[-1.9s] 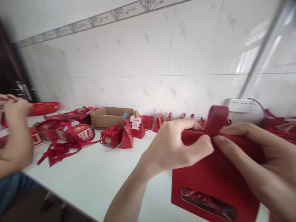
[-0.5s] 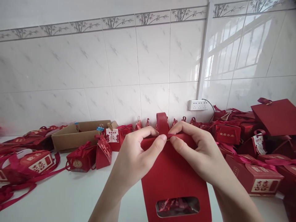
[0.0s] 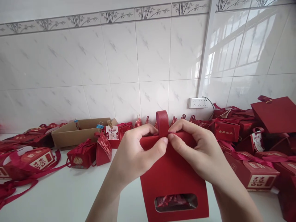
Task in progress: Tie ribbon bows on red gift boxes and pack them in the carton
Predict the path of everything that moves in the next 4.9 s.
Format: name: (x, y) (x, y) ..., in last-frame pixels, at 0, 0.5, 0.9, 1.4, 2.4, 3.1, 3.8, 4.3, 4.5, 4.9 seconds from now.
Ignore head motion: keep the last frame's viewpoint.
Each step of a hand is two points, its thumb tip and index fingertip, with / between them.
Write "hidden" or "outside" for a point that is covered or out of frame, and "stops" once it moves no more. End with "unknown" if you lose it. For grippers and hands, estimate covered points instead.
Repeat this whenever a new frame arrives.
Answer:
red gift box with oval window: (173, 175) (175, 173) (176, 175) (178, 174) (173, 174) (167, 167) (171, 124) (169, 127) (166, 125) (166, 129)
left hand: (165, 137)/(163, 145) (163, 136)/(161, 149) (165, 133)/(164, 149) (166, 136)/(164, 146) (166, 136)/(168, 145) (164, 131)/(161, 144) (164, 136)/(159, 108) (169, 135)/(157, 113) (159, 130)/(153, 108) (167, 138)/(152, 107)
right hand: (168, 134)/(171, 142) (169, 135)/(171, 142) (170, 135)/(172, 143) (173, 134)/(173, 140) (173, 134)/(169, 140) (171, 129)/(170, 136) unknown

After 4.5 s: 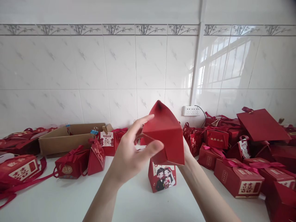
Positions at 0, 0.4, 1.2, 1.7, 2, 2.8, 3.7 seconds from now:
red gift box with oval window: (164, 132) (163, 136) (167, 156) (159, 152) (162, 138) (166, 182) (155, 167)
left hand: (158, 137)/(152, 116) (165, 145)/(150, 115) (148, 129)/(155, 124) (138, 122)/(142, 128) (143, 122)/(145, 122) (141, 133)/(146, 130) (151, 133)/(152, 136)

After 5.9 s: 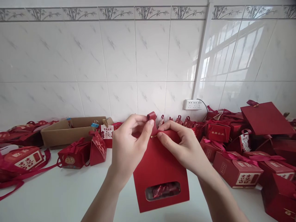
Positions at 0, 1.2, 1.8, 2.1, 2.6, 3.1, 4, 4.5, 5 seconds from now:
red gift box with oval window: (161, 171) (167, 176) (165, 172) (163, 171) (176, 139) (175, 137) (166, 170) (170, 173) (170, 177)
left hand: (152, 122)/(151, 123) (159, 133)/(159, 134) (156, 132)/(156, 137) (154, 132)/(154, 137) (167, 137)/(161, 116) (166, 141)/(164, 116) (159, 125)/(158, 133) (158, 135)/(162, 137) (158, 136)/(162, 136)
right hand: (159, 133)/(157, 138) (166, 131)/(166, 136) (166, 132)/(165, 136) (163, 132)/(163, 134) (185, 111)/(184, 113) (179, 113)/(178, 119) (167, 131)/(164, 135) (169, 135)/(168, 138) (169, 135)/(167, 138)

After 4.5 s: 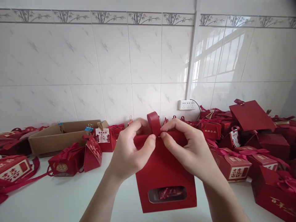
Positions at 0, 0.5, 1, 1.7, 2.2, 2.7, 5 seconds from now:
left hand: (153, 135)/(157, 136) (153, 136)/(157, 135) (151, 128)/(146, 115) (266, 219)/(245, 208) unknown
right hand: (163, 134)/(162, 137) (163, 134)/(162, 138) (172, 150)/(164, 139) unknown

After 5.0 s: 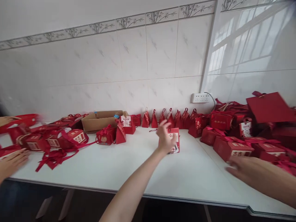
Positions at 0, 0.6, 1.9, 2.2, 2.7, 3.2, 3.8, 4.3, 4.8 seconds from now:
red gift box with cartoon wedding couple: (173, 141) (171, 142) (174, 148) (174, 148) (173, 149) (173, 148) (174, 148) (173, 148) (211, 155)
left hand: (175, 134)/(172, 125) (170, 130)/(170, 132) (172, 131)/(172, 133) (172, 131)/(172, 133) (172, 131)/(172, 133) (173, 133)/(172, 133) (173, 137)/(171, 139) (169, 135)/(171, 136) (170, 135)/(172, 140)

